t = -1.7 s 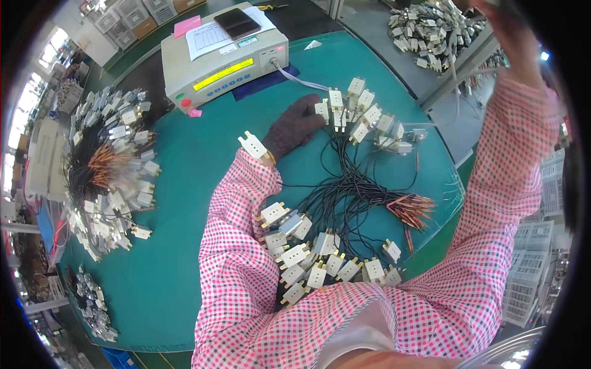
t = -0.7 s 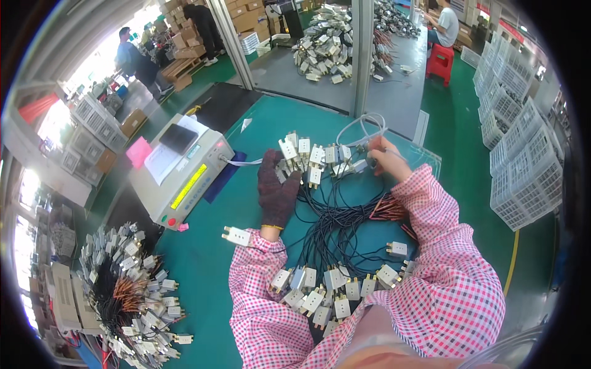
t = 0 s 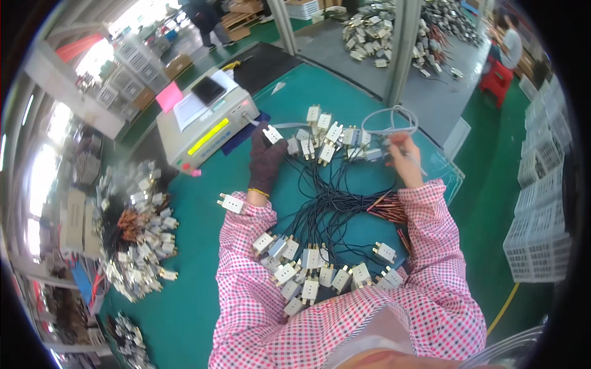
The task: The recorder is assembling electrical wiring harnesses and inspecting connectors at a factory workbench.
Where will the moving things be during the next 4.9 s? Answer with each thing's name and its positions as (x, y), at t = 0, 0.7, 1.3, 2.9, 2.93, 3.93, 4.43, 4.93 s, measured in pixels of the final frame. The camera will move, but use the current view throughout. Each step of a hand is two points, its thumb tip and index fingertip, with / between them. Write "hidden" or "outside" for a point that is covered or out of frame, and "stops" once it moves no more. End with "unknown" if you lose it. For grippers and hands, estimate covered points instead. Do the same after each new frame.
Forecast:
red and black test clip probes with grey leads: (397, 148) (266, 153) (274, 154) (325, 105) (325, 105) (312, 117) (294, 142) (289, 153)
white connector with black wire: (231, 203) (238, 221) (238, 222) (241, 227) (239, 228) (241, 241) (235, 213) (235, 218)
white connector with black wire: (272, 135) (257, 168) (260, 168) (242, 209) (241, 209) (240, 215) (241, 198) (238, 203)
white connector with black wire: hidden hidden hidden (291, 145) (291, 145) (284, 157) (288, 173) (271, 167)
left hand: (284, 142)/(268, 126) (244, 165)/(262, 149) (245, 169)/(259, 156) (287, 169)/(296, 166) (289, 169)/(298, 165) (285, 175)/(276, 160) (277, 170)/(290, 162) (269, 147)/(279, 137)
right hand: (392, 144)/(392, 138) (269, 154)/(255, 150) (276, 149)/(264, 151) (325, 103)/(318, 96) (326, 103)/(320, 96) (314, 113)/(304, 110) (295, 140)/(283, 141) (288, 150)/(277, 152)

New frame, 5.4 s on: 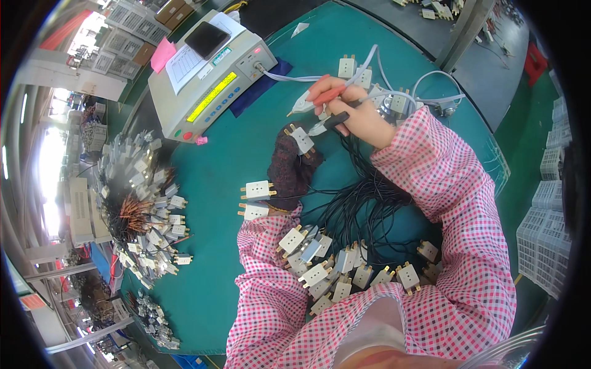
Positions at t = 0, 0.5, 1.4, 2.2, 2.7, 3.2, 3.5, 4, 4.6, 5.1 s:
red and black test clip probes with grey leads: (329, 109) (329, 110) (320, 117) (312, 121) (322, 122) (323, 119) (320, 126) (322, 126) (320, 122) (349, 73)
white connector with black wire: (301, 139) (302, 140) (300, 138) (302, 139) (297, 140) (298, 140) (297, 140) (299, 139) (300, 139) (289, 159)
left hand: (315, 104)/(302, 96) (315, 110)/(301, 100) (306, 107)/(291, 105) (293, 135)/(307, 121) (306, 117)/(315, 110) (303, 110)/(322, 101) (294, 123)/(297, 111) (296, 150)/(300, 142) (302, 124)/(311, 105) (309, 138)/(327, 130)
right hand: (330, 104)/(316, 107) (329, 106)/(313, 107) (322, 113)/(309, 115) (304, 127)/(300, 115) (314, 123)/(307, 121) (310, 115)/(310, 115) (310, 127)/(313, 125) (313, 129)/(304, 121) (307, 123)/(305, 120) (341, 67)/(339, 63)

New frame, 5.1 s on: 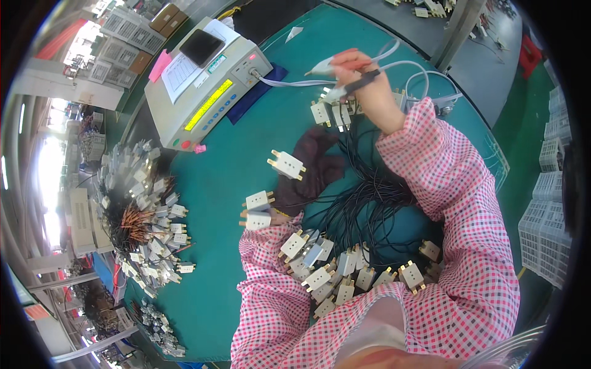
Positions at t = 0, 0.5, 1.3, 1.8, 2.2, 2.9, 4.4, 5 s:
red and black test clip probes with grey leads: (344, 77) (336, 91) (324, 121) (327, 120) (322, 123) (348, 75) (321, 132) (326, 128)
white connector with black wire: (257, 220) (257, 206) (258, 212) (264, 209) (261, 208) (258, 219) stops
white connector with black wire: (258, 200) (256, 186) (256, 193) (260, 191) (260, 191) (256, 195) stops
white connector with black wire: (287, 165) (291, 149) (293, 149) (300, 145) (297, 147) (290, 165) (292, 156) (291, 156)
white connector with black wire: (320, 113) (320, 113) (307, 132) (314, 132) (313, 136) (311, 168) (308, 179) (309, 179)
white connector with black wire: hidden hidden hidden hidden hidden (326, 126) (313, 136) (314, 138)
left hand: (307, 143)/(324, 134) (317, 134)/(313, 117) (310, 147)/(301, 130) (312, 152)/(302, 128) (312, 143)/(302, 133) (302, 121)/(308, 117) (322, 102)/(335, 90) (317, 106)/(336, 98)
right hand: (336, 71)/(334, 66) (321, 88)/(319, 81) (315, 120)/(310, 112) (318, 121)/(314, 113) (312, 129)/(310, 121) (342, 62)/(339, 61) (314, 139)/(309, 133) (316, 132)/(311, 124)

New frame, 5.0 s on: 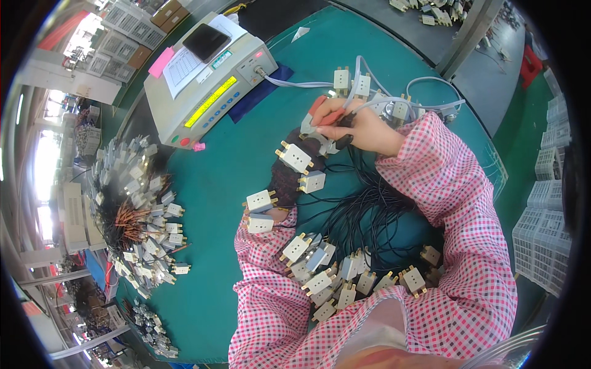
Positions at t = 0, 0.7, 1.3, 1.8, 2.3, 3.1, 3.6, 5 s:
red and black test clip probes with grey leads: (332, 130) (357, 77) (345, 95) (323, 106) (324, 106) (326, 104) (341, 89) (308, 123)
white connector with black wire: (260, 223) (259, 223) (260, 219) (260, 220) (260, 221) (261, 218) (263, 211) (291, 276)
white connector with black wire: (295, 158) (287, 180) (288, 172) (286, 182) (286, 177) (287, 178) (288, 172) hidden
white connector with black wire: (313, 182) (313, 196) (312, 190) (313, 193) (313, 192) (314, 192) (315, 187) hidden
white connector with black wire: (319, 140) (311, 178) (310, 172) (309, 177) (310, 175) (310, 176) (312, 171) hidden
white connector with black wire: hidden hidden (283, 106) (296, 109) (294, 112) (299, 113) (293, 109) (273, 230)
left hand: (324, 108)/(342, 101) (311, 137)/(331, 125) (278, 123)/(280, 109) (293, 125)/(291, 102) (289, 129)/(289, 109) (292, 126)/(291, 108) (299, 126)/(287, 116) (290, 154)/(285, 127)
right hand: (322, 134)/(318, 126) (349, 71)/(347, 68) (332, 91)/(331, 83) (313, 98)/(313, 92) (312, 101)/(311, 96) (311, 100)/(312, 97) (335, 80)/(334, 78) (296, 126)/(295, 120)

